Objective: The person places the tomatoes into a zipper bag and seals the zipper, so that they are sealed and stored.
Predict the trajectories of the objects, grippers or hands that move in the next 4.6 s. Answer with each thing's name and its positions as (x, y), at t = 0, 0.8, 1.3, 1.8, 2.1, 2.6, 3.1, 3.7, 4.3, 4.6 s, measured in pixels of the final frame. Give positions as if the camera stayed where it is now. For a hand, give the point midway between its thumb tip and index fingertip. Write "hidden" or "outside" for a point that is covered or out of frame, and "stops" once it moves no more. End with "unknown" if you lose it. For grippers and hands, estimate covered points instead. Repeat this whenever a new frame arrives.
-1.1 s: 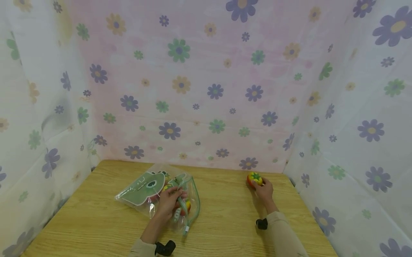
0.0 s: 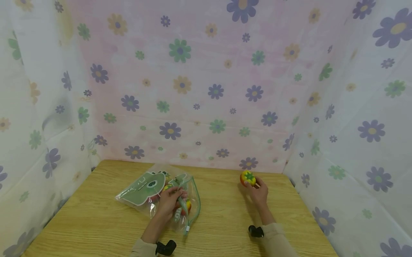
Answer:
red and yellow tomato: (248, 179) (234, 186) (220, 192) (210, 201) (204, 205) (200, 209) (199, 210) (195, 207) (193, 205) (191, 207)
right hand: (254, 180) (241, 187) (226, 193) (216, 200) (210, 204) (206, 208) (205, 208) (200, 205) (195, 204) (196, 205)

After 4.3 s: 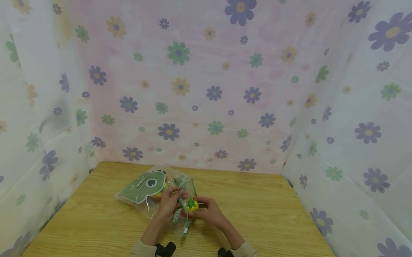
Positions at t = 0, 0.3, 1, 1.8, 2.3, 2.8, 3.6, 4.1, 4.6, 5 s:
red and yellow tomato: (191, 207) (190, 209) (186, 209) hidden hidden hidden (178, 209) (178, 209) (178, 209) (175, 212)
left hand: (186, 190) (186, 190) (186, 190) (186, 189) (186, 189) (187, 190) (187, 196) (180, 221) (173, 235) (172, 235)
right hand: (194, 205) (195, 207) (188, 207) (183, 208) (185, 206) (195, 204) (204, 199) (202, 185) (197, 182) (195, 186)

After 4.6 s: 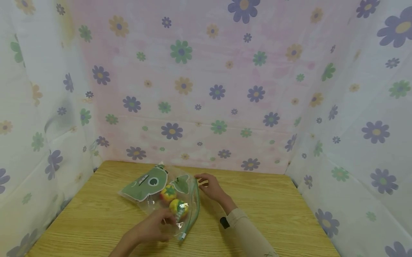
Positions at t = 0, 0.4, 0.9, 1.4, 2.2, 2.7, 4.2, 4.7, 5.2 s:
red and yellow tomato: (179, 208) (178, 212) (176, 213) (185, 211) (177, 175) (175, 165) hidden hidden hidden
clear zipper bag with green print: (164, 196) (164, 198) (165, 199) (172, 197) (177, 179) (184, 182) (188, 186) (188, 187) (192, 189)
left hand: (176, 235) (175, 234) (170, 238) (175, 219) (151, 170) (149, 160) (152, 158) (154, 159) (156, 159)
right hand: (200, 182) (198, 185) (200, 187) (206, 183) (215, 162) (223, 152) (230, 152) (229, 155) (232, 153)

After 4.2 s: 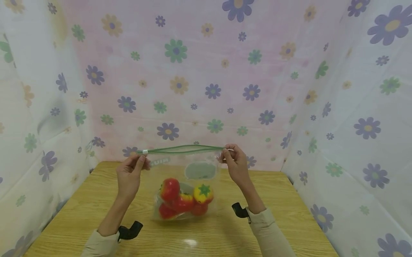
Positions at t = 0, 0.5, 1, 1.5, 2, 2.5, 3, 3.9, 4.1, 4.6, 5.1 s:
clear zipper bag with green print: (185, 184) (185, 185) (189, 187) (189, 188) (189, 187) (190, 187) (191, 188) (192, 190) stops
left hand: (149, 157) (150, 158) (152, 159) (152, 158) (153, 157) (155, 157) (156, 158) stops
right hand: (227, 151) (225, 153) (228, 151) (228, 153) (234, 147) (204, 152) (174, 157) (163, 158) stops

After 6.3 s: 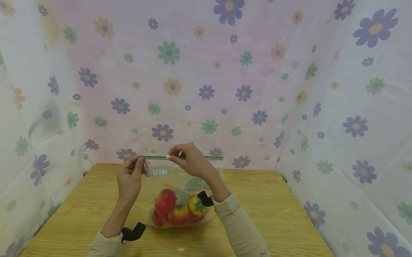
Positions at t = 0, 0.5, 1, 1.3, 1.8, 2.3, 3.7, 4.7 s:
left hand: (147, 159) (147, 160) (146, 161) (146, 161) (146, 162) (147, 162) (144, 162) (139, 164)
right hand: (172, 159) (177, 160) (181, 161) (183, 161) (188, 161) (195, 162) (212, 164) (219, 163)

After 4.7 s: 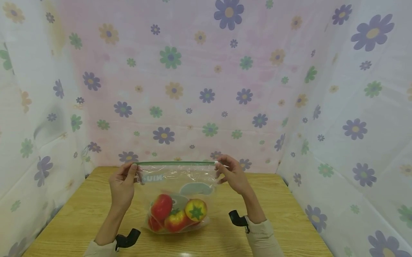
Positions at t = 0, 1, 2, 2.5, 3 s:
clear zipper bag with green print: (178, 198) (179, 204) (180, 202) (179, 204) (180, 207)
left hand: (141, 166) (137, 170) (154, 158) (156, 162) (158, 170)

